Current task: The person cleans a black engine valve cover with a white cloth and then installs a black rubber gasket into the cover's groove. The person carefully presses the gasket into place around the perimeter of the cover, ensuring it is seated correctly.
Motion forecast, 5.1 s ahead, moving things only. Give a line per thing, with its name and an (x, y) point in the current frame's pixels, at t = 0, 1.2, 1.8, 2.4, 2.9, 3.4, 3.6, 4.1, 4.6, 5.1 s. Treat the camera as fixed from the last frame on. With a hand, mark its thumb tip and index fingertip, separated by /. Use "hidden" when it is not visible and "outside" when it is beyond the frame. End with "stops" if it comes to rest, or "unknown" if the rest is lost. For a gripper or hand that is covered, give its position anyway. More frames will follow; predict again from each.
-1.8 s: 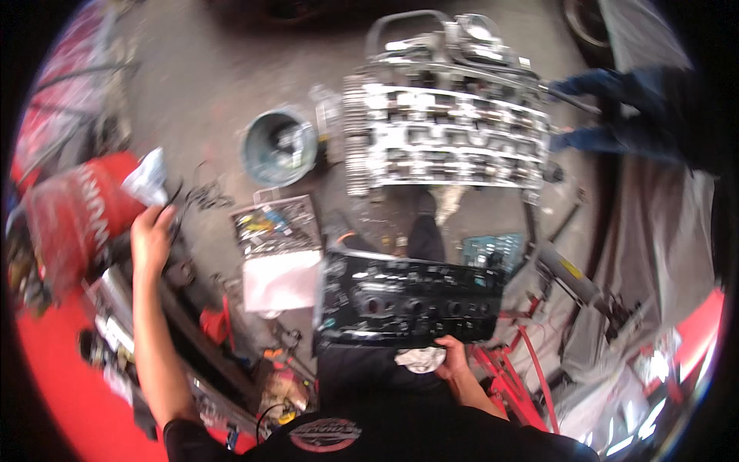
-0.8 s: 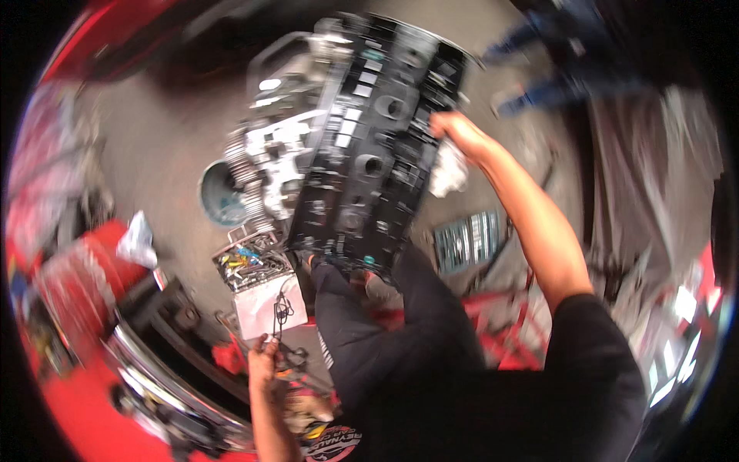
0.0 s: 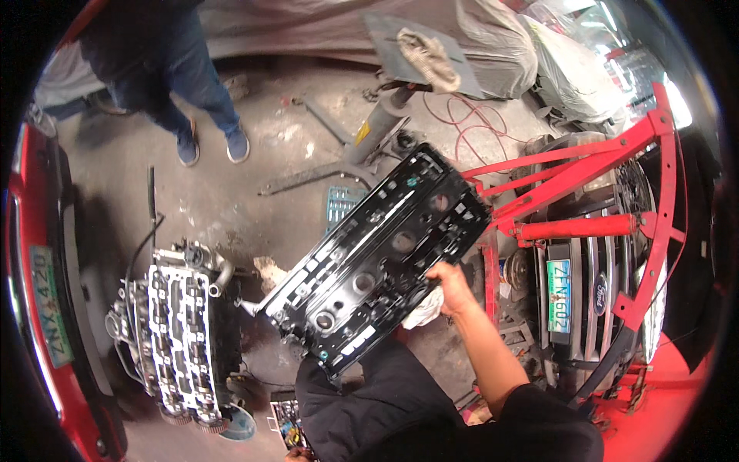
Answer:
black engine valve cover: (376, 261) (429, 45) (439, 50) stops
white cloth: (425, 308) (456, 115) (448, 215) (578, 198) (544, 235) (531, 219) (538, 222) (505, 263) (437, 335) (401, 399)
black rubber gasket: hidden (325, 300) (466, 136) (554, 182) (553, 188) (544, 194) (535, 204) (476, 222) (347, 318) (349, 394)
left hand: (302, 450)/(309, 454) (333, 326)/(331, 330) (475, 108)/(465, 93) (534, 163)/(538, 181) (554, 174)/(551, 182) (565, 219)/(560, 212) (527, 195)/(525, 200) (464, 188)/(459, 203) (361, 322)/(339, 327) (350, 379)/(338, 371)
right hand: (429, 268)/(422, 262) (472, 74)/(460, 87) (439, 168)/(435, 186) (593, 166)/(578, 161) (540, 222)/(544, 205) (535, 181)/(522, 181) (540, 191)/(526, 184) (502, 214)/(506, 231) (417, 314)/(413, 282) (359, 396)/(350, 372)

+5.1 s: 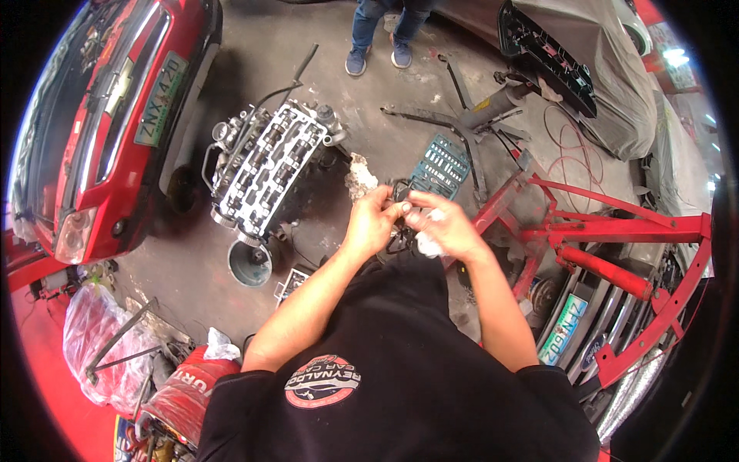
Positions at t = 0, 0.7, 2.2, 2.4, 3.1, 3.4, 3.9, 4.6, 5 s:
white cloth: (430, 238) (457, 280) (521, 272) (544, 267) (540, 252) (523, 267) (510, 279) (512, 283) (508, 274)
black rubber gasket: (400, 217) (381, 153) (458, 183) (505, 235) (560, 232) (519, 189) (494, 218) (501, 262) (471, 218)
left hand: (407, 207)/(401, 201) (419, 133)/(407, 137) (343, 103)/(348, 109) (415, 195)/(422, 197) (547, 218)/(553, 207) (553, 162)/(548, 145) (500, 141)/(491, 122) (486, 250)/(481, 250) (426, 182)/(427, 175)
right hand: (409, 212)/(410, 202) (454, 237)/(453, 229) (553, 259)/(552, 261) (564, 238)/(557, 237) (562, 264)/(560, 255) (539, 279)/(538, 276) (548, 252)/(527, 254) (577, 248)/(545, 260) (548, 253)/(534, 265)

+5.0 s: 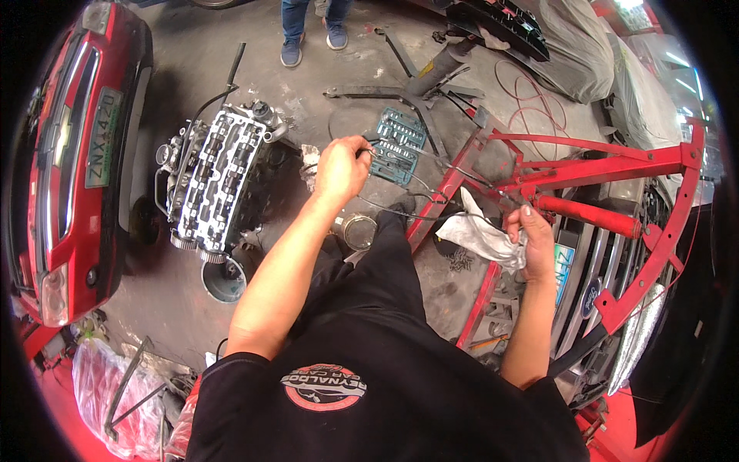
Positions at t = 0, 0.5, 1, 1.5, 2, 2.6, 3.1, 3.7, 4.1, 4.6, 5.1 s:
white cloth: (482, 237) (366, 243) (495, 231) (450, 310) (421, 262) (387, 209) (405, 237) (409, 198) (413, 227) (499, 220) (454, 203)
black rubber gasket: (427, 185) (387, 184) (400, 192) (412, 222) (399, 192) (371, 168) (394, 201) (415, 152) (418, 146) (431, 160) (367, 139)
left hand: (370, 156)/(370, 149) (380, 175)/(385, 165) (309, 175)/(307, 165) (341, 154)/(382, 158) (397, 148)/(421, 166) (367, 139)/(371, 132) (383, 147)/(390, 142) (427, 138)/(444, 129) (390, 118)/(366, 88) (341, 111)/(339, 119) (284, 108)/(300, 118)
right hand: (522, 207)/(508, 222) (402, 186)/(398, 184) (577, 234)/(565, 212) (507, 325)/(508, 328) (410, 236)/(430, 211) (405, 201)/(408, 191) (423, 223)/(409, 224) (410, 165)/(420, 155) (470, 179)/(462, 176) (568, 206)/(557, 191) (498, 154)/(478, 153)

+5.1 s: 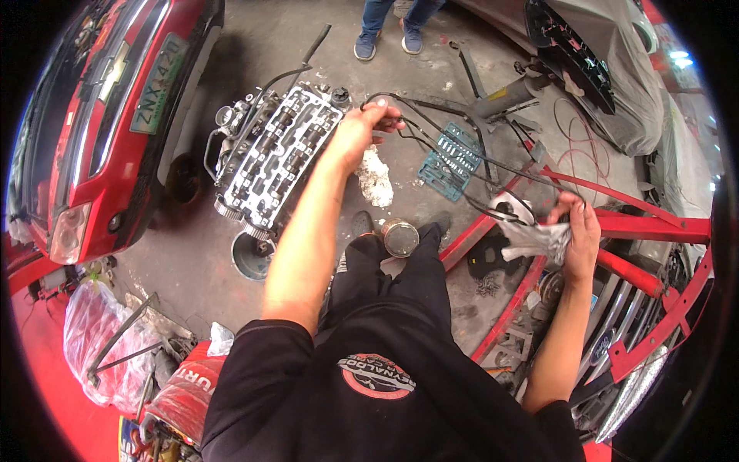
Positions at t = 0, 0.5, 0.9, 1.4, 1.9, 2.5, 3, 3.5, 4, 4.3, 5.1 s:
white cloth: (531, 234) (562, 238) (555, 215) (545, 220) (556, 184) (539, 170) (550, 151) (630, 137) (601, 147) (600, 134) (574, 187)
black rubber gasket: (468, 156) (550, 239) (486, 183) (442, 170) (460, 178) (442, 149) (511, 132) (588, 156) (571, 155) (583, 150) (558, 172)
left hand: (386, 102)/(397, 116) (461, 199)/(445, 173) (380, 186)/(386, 170) (355, 176)/(366, 151) (338, 166)/(330, 151) (352, 170)/(341, 157) (400, 166)/(392, 154) (561, 137)/(558, 123) (539, 141)/(536, 143) (554, 150)/(555, 136) (567, 158)/(573, 153)
right hand: (578, 200)/(560, 194) (671, 245)/(649, 205) (591, 226)/(593, 205) (601, 204)/(605, 218) (603, 176)/(604, 182) (595, 139)/(581, 141) (576, 131)/(567, 136) (630, 175)/(631, 165) (616, 164)/(618, 156) (612, 168)/(614, 157) (566, 193)/(579, 168)

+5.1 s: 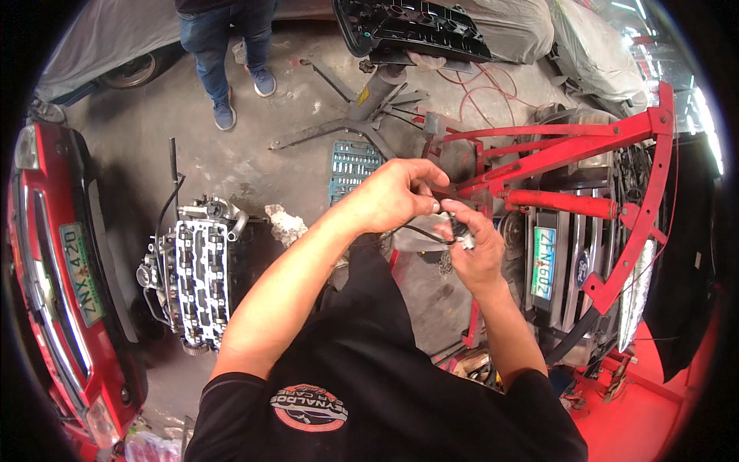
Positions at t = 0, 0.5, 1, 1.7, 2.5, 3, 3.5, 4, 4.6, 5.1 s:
white cloth: (453, 231) (386, 181) (387, 204) (442, 232) (444, 196) (447, 187) (457, 223) (431, 230) (396, 258) (373, 267)
black rubber gasket: (427, 225) (386, 183) (405, 209) (425, 147) (337, 176) (338, 174) (348, 175) (394, 213) (381, 209) (353, 235)
left hand: (433, 204)/(442, 187) (398, 251)/(393, 207) (400, 162)/(400, 145) (383, 149)/(390, 132) (187, 158)/(241, 154) (233, 155)/(246, 162) (229, 129)/(243, 146) (353, 191)/(340, 165) (382, 220)/(376, 197) (348, 228)/(350, 221)
right hand: (447, 236)/(449, 212) (406, 169)/(431, 149) (415, 167)/(412, 139) (420, 142)/(415, 118) (519, 138)/(481, 139) (519, 134)/(474, 142) (486, 158)/(458, 191) (465, 160)/(428, 188) (396, 218)/(387, 220) (363, 235)/(359, 241)

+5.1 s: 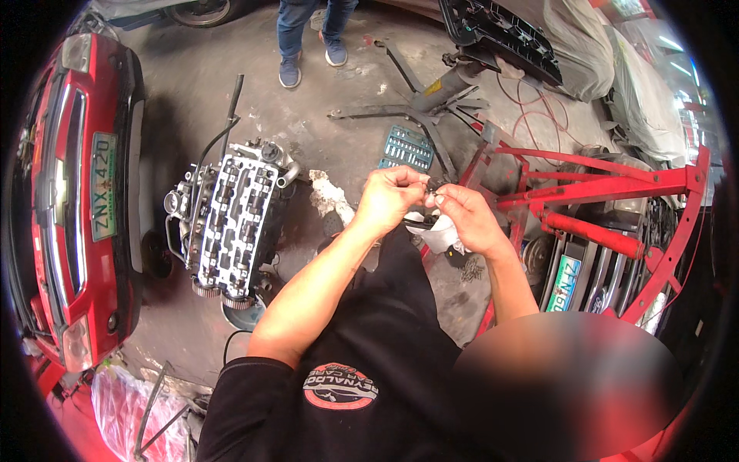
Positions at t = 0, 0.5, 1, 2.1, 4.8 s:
black engine valve cover: (502, 37) (502, 37) (502, 37) (508, 47) (345, 216)
white cloth: (439, 233) (427, 207) (395, 190) (503, 105) (374, 259)
black rubber gasket: (427, 199) (402, 192) (339, 163) (296, 269) hidden
left hand: (423, 191)/(426, 185) (397, 192)/(397, 167) (341, 180)/(329, 140) (268, 325)/(265, 321) unknown
right hand: (438, 200)/(431, 206) (410, 211)/(409, 203) (392, 188)/(389, 162) (517, 82)/(499, 75) (361, 249)/(360, 254)

